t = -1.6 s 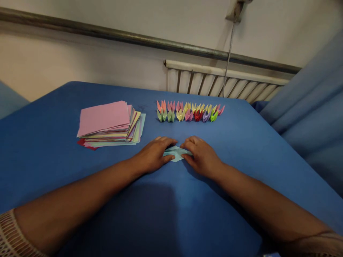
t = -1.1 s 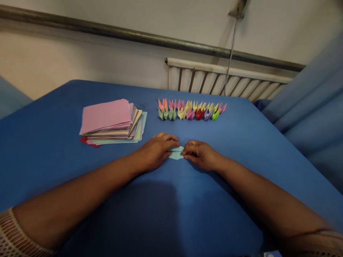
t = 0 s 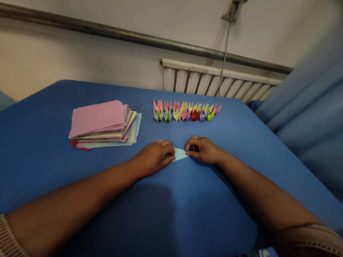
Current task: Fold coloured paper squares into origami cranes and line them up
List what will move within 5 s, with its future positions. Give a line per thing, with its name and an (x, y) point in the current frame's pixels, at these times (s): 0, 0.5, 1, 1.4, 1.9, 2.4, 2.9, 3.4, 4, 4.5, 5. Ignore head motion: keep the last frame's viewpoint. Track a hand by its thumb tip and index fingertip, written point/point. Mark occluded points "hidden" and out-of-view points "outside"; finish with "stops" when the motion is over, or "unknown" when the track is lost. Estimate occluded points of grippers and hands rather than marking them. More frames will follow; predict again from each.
left hand: (174, 159)/(173, 159) (182, 159)/(180, 155) (180, 155)/(178, 156) (179, 155)/(178, 156) (179, 155)/(178, 156) (179, 155)/(178, 155) (178, 155)/(178, 155) (179, 154)/(177, 155) (179, 155)/(177, 155) (178, 153)/(178, 153) (177, 154)/(176, 157)
right hand: (188, 153)/(188, 153) (190, 153)/(189, 152) (190, 155)/(188, 152) (184, 157)/(186, 149) (184, 157)/(184, 149) stops

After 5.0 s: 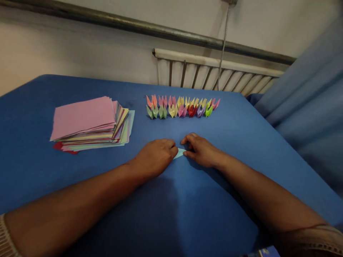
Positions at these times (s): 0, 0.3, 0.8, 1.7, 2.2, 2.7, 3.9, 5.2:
right hand: (185, 153)/(182, 145) (187, 153)/(182, 146) (184, 143)/(185, 136) (183, 149)/(181, 134) (182, 149)/(182, 134) (187, 152)/(186, 131) (179, 151)/(184, 133) (182, 151)/(186, 131)

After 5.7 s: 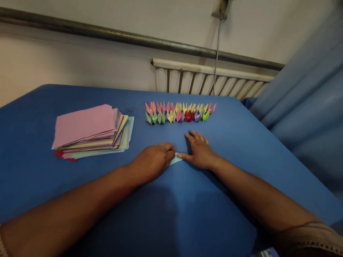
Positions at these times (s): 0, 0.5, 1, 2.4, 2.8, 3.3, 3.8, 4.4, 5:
light blue folded paper: (176, 158) (175, 159) (173, 159) (170, 159) (171, 160) (171, 163) (171, 156) (167, 153) (168, 155)
left hand: (172, 159)/(174, 161) (173, 161)/(175, 161) (171, 166)/(178, 157) (167, 170)/(169, 159) (168, 156)/(167, 153) (168, 161)/(165, 158) (173, 152)/(167, 154) (166, 146)/(170, 145) (168, 147)/(169, 154)
right hand: (179, 153)/(186, 134) (177, 152)/(186, 135) (181, 155)/(185, 137) (179, 161)/(172, 152) (182, 173)/(174, 160) (184, 160)/(180, 150) (182, 154)/(182, 149) (173, 147)/(174, 151) (175, 151)/(178, 149)

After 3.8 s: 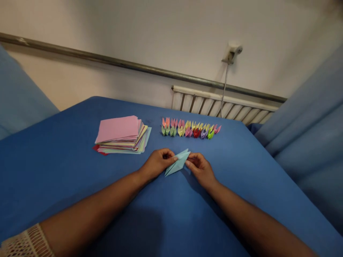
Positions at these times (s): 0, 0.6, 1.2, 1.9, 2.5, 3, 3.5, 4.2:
left hand: (180, 159)/(175, 160) (176, 153)/(179, 154) (177, 154)/(176, 160) (176, 152)/(176, 157) (174, 153)/(170, 148) (174, 153)/(169, 151) (174, 152)/(170, 147) (172, 153)/(168, 151)
right hand: (187, 162)/(188, 158) (181, 155)/(181, 159) (182, 158)/(184, 157) (178, 160)/(181, 163) (181, 160)/(182, 158) (180, 160)/(183, 158) (180, 159)/(183, 155) (178, 160)/(180, 158)

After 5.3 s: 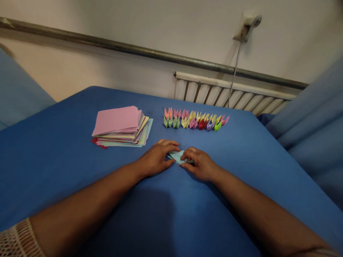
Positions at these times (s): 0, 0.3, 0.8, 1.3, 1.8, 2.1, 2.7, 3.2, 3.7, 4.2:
left hand: (174, 161)/(181, 153) (179, 161)/(182, 161) (179, 162)/(180, 163) (177, 159)/(177, 162) (177, 161)/(181, 163) (179, 159)/(179, 159) (180, 155)/(181, 154) (181, 162)/(185, 158) (180, 158)/(181, 159) (181, 157)/(182, 158)
right hand: (183, 165)/(182, 161) (182, 169)/(183, 161) (186, 163)/(185, 165) (186, 161)/(187, 163) (188, 164)/(185, 167) (187, 168)/(183, 168) (188, 172)/(182, 166) (188, 172)/(183, 165) (186, 160)/(184, 161) (189, 157)/(188, 158)

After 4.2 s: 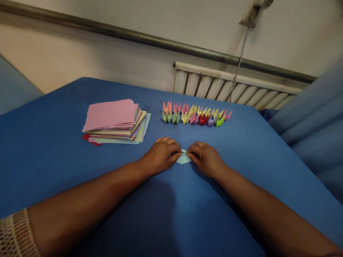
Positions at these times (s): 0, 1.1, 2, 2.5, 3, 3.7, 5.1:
left hand: (180, 154)/(181, 156) (179, 153)/(180, 152) (180, 155)/(181, 149) (180, 155)/(180, 153) (179, 151)/(179, 153) (178, 164)/(179, 160) (177, 158)/(177, 160)
right hand: (189, 154)/(188, 156) (190, 153)/(188, 153) (186, 156)/(187, 154) (186, 157)/(187, 155) (189, 151)/(185, 150) (184, 165)/(185, 162) (187, 162)/(188, 165)

